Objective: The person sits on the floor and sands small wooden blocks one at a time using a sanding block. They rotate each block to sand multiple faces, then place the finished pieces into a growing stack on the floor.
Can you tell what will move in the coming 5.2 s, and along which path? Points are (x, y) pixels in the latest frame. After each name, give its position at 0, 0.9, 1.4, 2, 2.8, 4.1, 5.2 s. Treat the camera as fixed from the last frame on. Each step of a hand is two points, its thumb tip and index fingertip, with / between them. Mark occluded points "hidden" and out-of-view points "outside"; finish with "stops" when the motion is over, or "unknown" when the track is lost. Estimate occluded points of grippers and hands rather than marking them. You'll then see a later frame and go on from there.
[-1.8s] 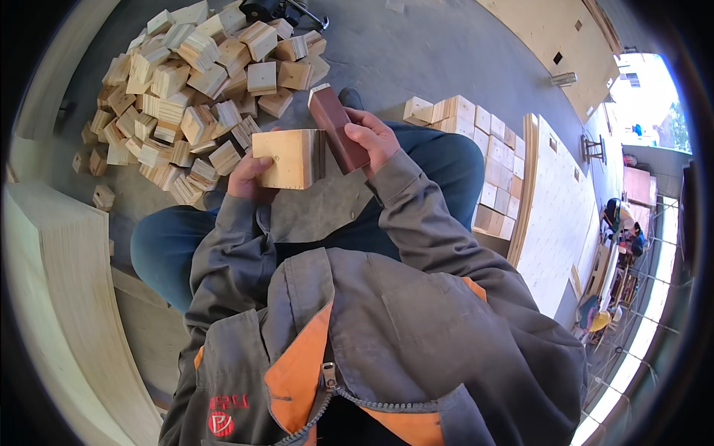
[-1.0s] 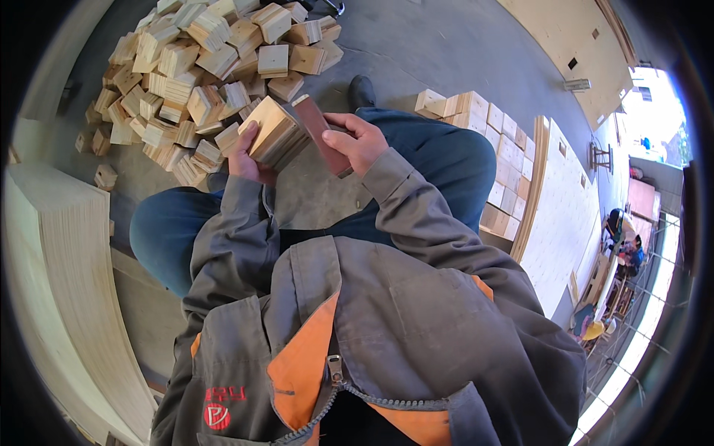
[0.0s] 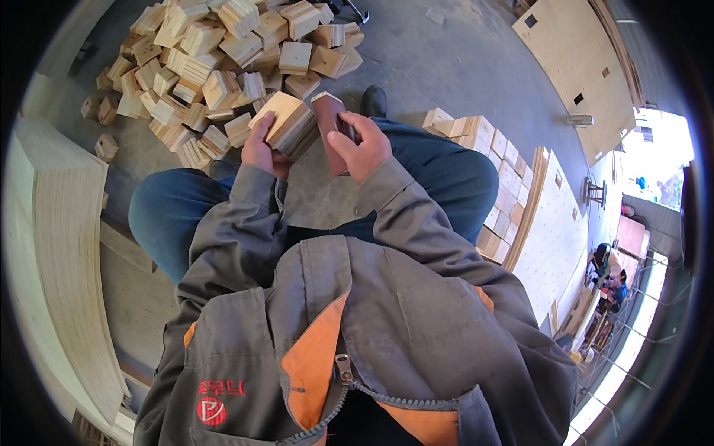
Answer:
layered plywood block with yellowish face: (284, 125) (306, 134) (300, 129) (299, 130) (312, 142) (288, 123) (281, 130)
reddish-brown sanding block: (334, 134) (344, 132) (341, 136) (345, 138) (355, 122) (348, 140) (368, 130)
left hand: (270, 113)/(288, 112) (289, 116)/(304, 119) (281, 117)/(297, 114) (278, 118)/(296, 115) (290, 131)/(310, 123) (256, 116)/(276, 105) (259, 106)/(305, 100)
right hand: (332, 137)/(343, 117) (344, 133)/(352, 118) (344, 141)/(350, 121) (349, 143)/(354, 122) (355, 118)/(358, 104) (353, 144)/(356, 122) (389, 126)/(369, 109)

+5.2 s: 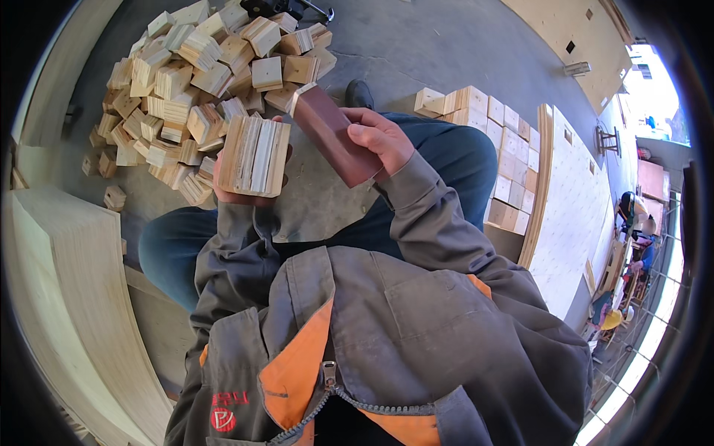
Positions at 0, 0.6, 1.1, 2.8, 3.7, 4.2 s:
layered plywood block with yellowish face: (253, 156) (251, 155) (244, 153) (276, 145) (229, 172) (238, 167)
reddish-brown sanding block: (335, 135) (315, 147) (308, 152) (323, 134) (272, 139) (267, 135)
left hand: (227, 139)/(268, 121) (231, 141)/(265, 129) (215, 150)/(249, 128) (253, 139)/(261, 135) (203, 178)/(208, 170) (230, 165)/(212, 164)
right hand: (352, 127)/(333, 113) (321, 138)/(310, 128) (312, 148)/(306, 133) (325, 140)/(343, 101) (272, 156)/(281, 127) (272, 150)/(280, 124)

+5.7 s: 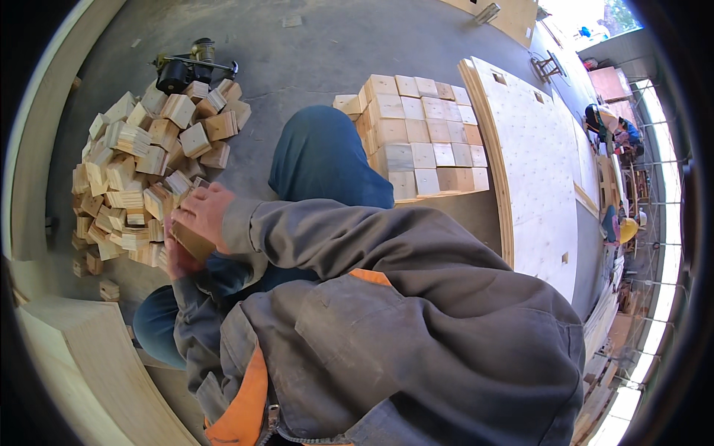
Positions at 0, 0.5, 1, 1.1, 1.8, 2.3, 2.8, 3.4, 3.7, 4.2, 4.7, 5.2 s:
layered plywood block with yellowish face: (194, 234) (300, 55) (345, 145) (346, 146) (350, 134) (355, 129) stops
left hand: (164, 241)/(170, 216) (176, 232)/(184, 227) (193, 242)/(195, 242) (197, 245)/(197, 246) (212, 254)/(209, 255) (216, 253)/(212, 255) (222, 243)/(219, 245) (231, 230)/(222, 226) (228, 220)/(219, 215) (225, 215)/(215, 210) (230, 216)/(220, 208) (229, 215)/(225, 209)
right hand: (216, 240)/(178, 214) (301, 63)/(321, 49) (346, 141)/(344, 149) (346, 141)/(344, 150) (351, 135)/(352, 149) (349, 141)/(345, 149) (327, 180)/(324, 184) (356, 125)/(356, 128) (353, 59)/(358, 57) (213, 116)/(214, 82) (234, 205)/(232, 166) (224, 216)/(223, 179)

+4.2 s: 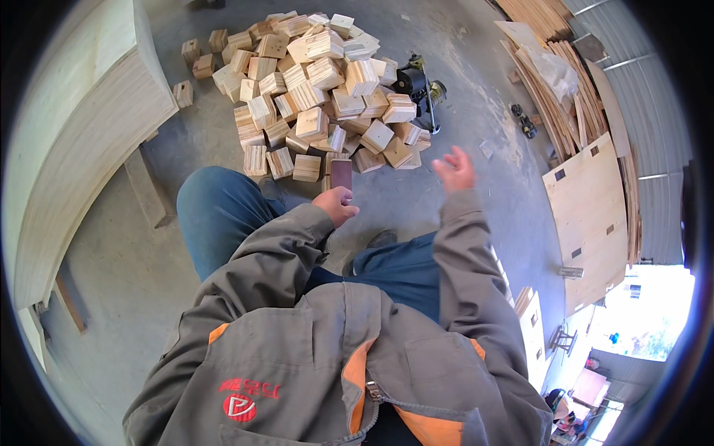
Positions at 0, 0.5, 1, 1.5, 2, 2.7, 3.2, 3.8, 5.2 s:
reddish-brown sanding block: (341, 175) (341, 175) (340, 178) (345, 181) (463, 147) (500, 180) (499, 170) (502, 177) (403, 207)
layered plywood block with whitish face: (377, 137) (377, 137) (377, 137) (377, 137) (377, 137) (377, 137) (377, 136) (364, 151) (370, 188)
left hand: (355, 210)/(348, 196) (361, 217)/(354, 202) (364, 218)/(359, 208) (366, 210)/(362, 202) (363, 207)/(357, 197) (375, 165)/(361, 136) (381, 156)/(364, 130) (359, 147)/(344, 145) (346, 182)/(352, 182)
right hand: (433, 163)/(453, 147) (349, 205)/(376, 185) (328, 198)/(356, 179) (334, 195)/(357, 181) (458, 158)/(463, 142) (508, 184)/(485, 171) (510, 178)/(480, 176) (509, 185)/(485, 177) (398, 201)/(388, 190)

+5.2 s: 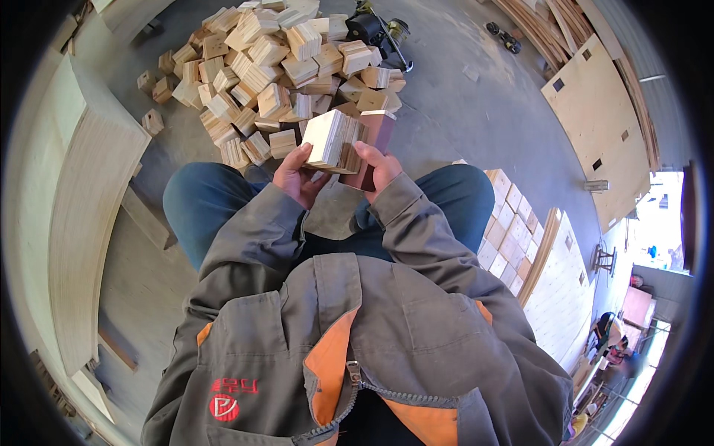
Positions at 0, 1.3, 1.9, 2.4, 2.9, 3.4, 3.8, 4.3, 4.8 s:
reddish-brown sanding block: (369, 149) (311, 147) (314, 120) (320, 95) (319, 110) (313, 152) (329, 115) (335, 98) (317, 125)
layered plywood block with whitish face: (332, 142) (290, 129) (290, 140) (300, 137) (296, 137) (293, 134) (304, 141) (309, 144) (298, 141)
left hand: (303, 143)/(314, 141) (273, 131)/(308, 122) (274, 138)/(297, 129) (277, 138)/(300, 132) (276, 137)/(299, 128) (273, 138)/(298, 129) (282, 135)/(306, 130) stops
right hand: (359, 144)/(350, 137) (309, 177)/(323, 132) (310, 144)/(318, 108) (317, 113)/(328, 84) (317, 130)/(325, 97) (315, 179)/(316, 140) (323, 137)/(334, 103) (327, 112)/(341, 89) (317, 148)/(323, 112)

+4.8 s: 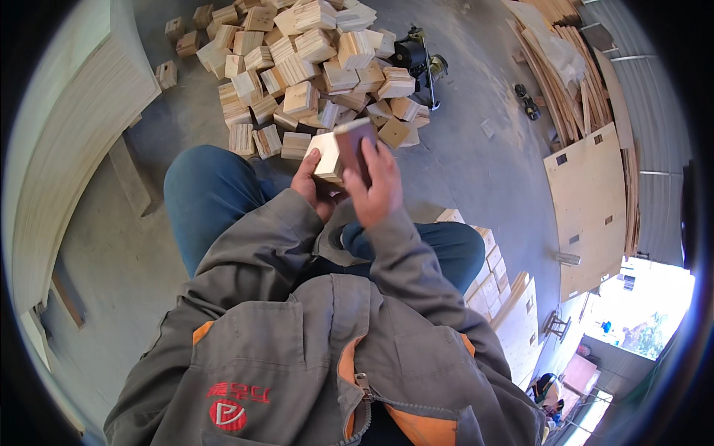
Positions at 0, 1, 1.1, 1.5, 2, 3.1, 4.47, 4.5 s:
reddish-brown sanding block: (357, 153) (360, 172) (348, 196) (379, 140) (372, 148) (409, 186) (407, 193) (408, 196)
layered plywood block with whitish face: (328, 158) (328, 157) (330, 156) (337, 165) (337, 162) (348, 173) (351, 182) (354, 183)
left hand: (315, 150)/(336, 150) (309, 149)/(336, 148) (307, 149)/(334, 146) (314, 154)/(336, 154) (316, 152)/(339, 154) (325, 150)/(353, 154) (333, 157)/(359, 163) (335, 157)/(360, 164)
right hand: (349, 175)/(368, 142) (350, 199)/(371, 164) (341, 227)/(359, 192) (367, 160)/(388, 134) (363, 169)/(384, 142) (407, 195)/(419, 169) (416, 208)/(412, 182) (414, 210)/(409, 185)

